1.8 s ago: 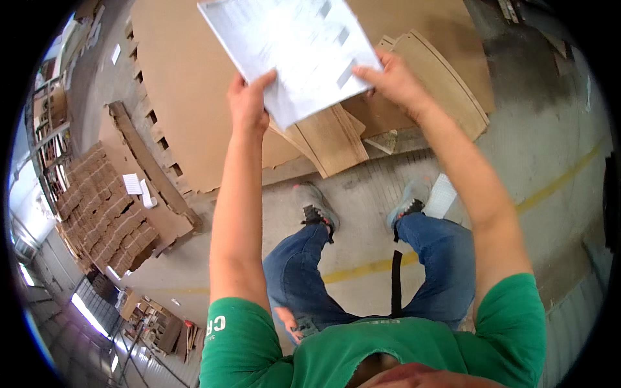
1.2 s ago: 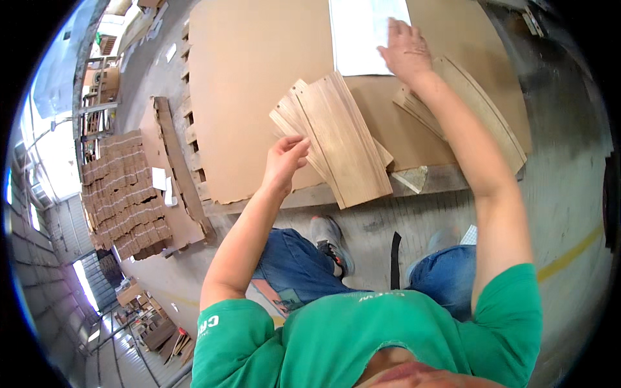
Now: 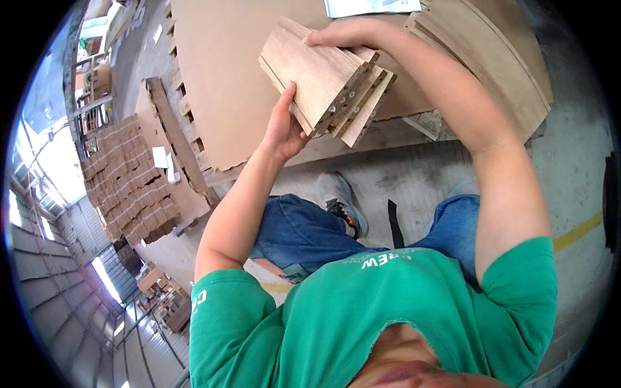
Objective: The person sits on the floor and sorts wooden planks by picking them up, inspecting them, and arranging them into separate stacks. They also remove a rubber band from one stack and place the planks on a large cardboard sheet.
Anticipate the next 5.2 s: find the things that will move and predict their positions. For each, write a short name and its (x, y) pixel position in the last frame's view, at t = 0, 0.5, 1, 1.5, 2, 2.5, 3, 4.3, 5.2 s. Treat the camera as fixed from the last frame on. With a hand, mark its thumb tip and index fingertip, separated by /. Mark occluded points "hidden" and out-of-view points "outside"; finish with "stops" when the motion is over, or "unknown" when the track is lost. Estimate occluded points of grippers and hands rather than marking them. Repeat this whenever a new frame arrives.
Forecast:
small stack of grooved wooden planks: (311, 76) (309, 74) (323, 82) (322, 83) (270, 78) (230, 125) (240, 123) stops
wooden planks with large round holes: (362, 105) (366, 103) (339, 86) stops
single grooved wooden plank: (489, 58) (489, 58) (489, 58) (489, 58) (489, 58) (489, 58) (489, 58) (461, 66) (470, 65)
tied bundle of wooden planks: (437, 44) (437, 44) (437, 44) (437, 44) (437, 44) (437, 44) (437, 44) (430, 43) (426, 60)
left hand: (291, 83)/(320, 92) (293, 83)/(321, 92) (322, 105)/(331, 114) (317, 106)/(324, 114) (246, 86)/(280, 83) (216, 137)/(236, 135) (221, 132)/(237, 140) (451, 85)/(439, 88) (450, 127)/(445, 101)
right hand: (300, 44)/(321, 49) (305, 41)/(323, 46) (341, 67)/(362, 64) (346, 85)/(359, 74) (299, 74)/(300, 46) (349, 83)/(341, 68) (361, 73)/(354, 62) (492, 90)/(493, 103) (496, 71)/(502, 85)

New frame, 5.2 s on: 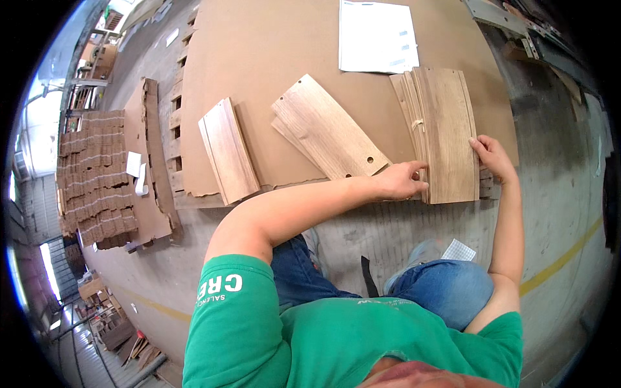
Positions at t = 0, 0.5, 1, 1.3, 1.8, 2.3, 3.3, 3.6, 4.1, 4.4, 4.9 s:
single grooved wooden plank: (449, 134) (448, 135) (447, 137) (448, 138) (448, 136) (447, 137) (447, 134) (449, 134) (445, 124) (425, 124) (392, 132)
left hand: (424, 186)/(422, 164) (347, 71)/(332, 61) (352, 69)/(325, 52) (352, 67)/(335, 60) (341, 73)/(332, 54) (433, 217)/(430, 207) (428, 204)/(420, 175) (432, 204)/(424, 176) (424, 190)/(417, 170) (405, 163)/(399, 159) (384, 169)/(380, 154)
right hand: (471, 139)/(474, 151) (470, 139)/(471, 149) (471, 142)/(472, 152) (471, 145)/(472, 150) (470, 142)/(470, 149) (471, 134)/(472, 141) (470, 128)/(470, 136) (467, 130)/(473, 140) (467, 112)/(464, 119) (450, 106)/(441, 110) (419, 106)/(407, 112)

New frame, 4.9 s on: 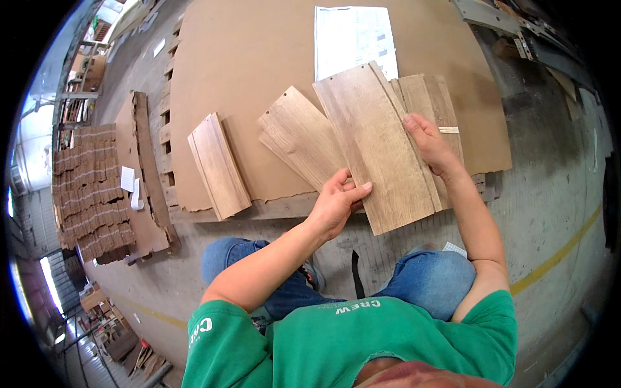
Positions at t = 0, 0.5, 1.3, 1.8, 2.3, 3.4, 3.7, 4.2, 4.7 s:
left hand: (371, 185)/(367, 168) (361, 179)/(360, 168) (340, 155)/(357, 155) (344, 155)/(358, 157) (351, 158)/(356, 160) (351, 159)/(359, 153) (364, 174)/(358, 155) (365, 174)/(359, 155) (363, 173)/(360, 161)
right hand: (406, 117)/(394, 123) (402, 121)/(389, 129) (404, 117)/(392, 130) (408, 117)/(394, 131) (409, 117)/(395, 130) (406, 121)/(394, 134) (409, 121)/(397, 129) (408, 122)/(396, 131) (401, 129)/(392, 139)

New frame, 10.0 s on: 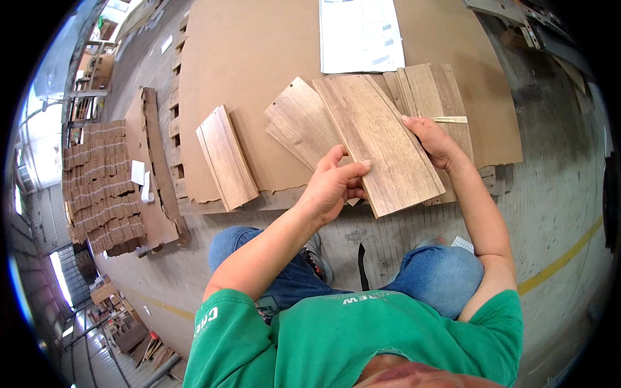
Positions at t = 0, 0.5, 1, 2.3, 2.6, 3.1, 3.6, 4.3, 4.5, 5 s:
small stack of grooved wooden planks: (226, 159) (226, 159) (226, 159) (226, 159) (226, 159) (233, 158) (233, 156) (230, 153) (236, 155) (244, 144)
single grooved wooden plank: (379, 144) (336, 123) (340, 123) (344, 121) (347, 114) (328, 131) (340, 112) (314, 115) stops
left hand: (367, 163)/(364, 150) (335, 137)/(331, 132) (331, 135)/(330, 130) (352, 146)/(344, 134) (303, 180)/(310, 151) (234, 172)/(214, 174) (229, 169)/(223, 173) (229, 183)/(236, 183) (233, 186)/(237, 182) (244, 178)/(255, 171)
right hand: (402, 118)/(393, 131) (400, 127)/(392, 134) (413, 120)/(405, 124) (416, 108)/(407, 113) (372, 111)/(368, 130) (354, 117)/(360, 128) (361, 108)/(375, 115) (245, 171)/(262, 161) (249, 172)/(270, 164) (253, 165)/(271, 148)

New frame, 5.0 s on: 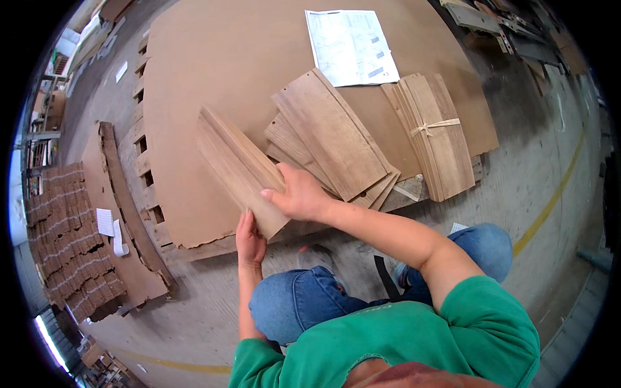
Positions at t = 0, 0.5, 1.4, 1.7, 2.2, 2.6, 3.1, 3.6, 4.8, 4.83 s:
small stack of grooved wooden planks: (242, 172) (236, 186) (245, 178) (220, 169) (226, 174) stops
wooden planks with large round holes: (295, 151) (295, 151) (295, 151) (295, 151) (295, 151) (295, 151) (295, 151) (295, 151) (328, 157) (327, 155)
single grooved wooden plank: (332, 134) (332, 134) (332, 134) (332, 134) (333, 133) (337, 126) (419, 78) (438, 100) (441, 96) (441, 96)
left hand: (246, 211)/(254, 201) (229, 165)/(213, 162) (226, 189)/(247, 180) (212, 177)/(216, 183) (215, 184)/(212, 207) (305, 149)/(293, 162) (330, 192)/(316, 207) (338, 184)/(328, 201) (334, 186)/(325, 185) (334, 185)/(325, 182)
right hand: (266, 194)/(280, 172) (277, 226)/(270, 188) (277, 201)/(279, 171) (295, 154)/(295, 132) (349, 129)/(356, 122) (349, 110)/(355, 115) (435, 60)/(431, 68) (452, 87)/(448, 95) (348, 149)/(356, 140) (347, 148)/(356, 139)

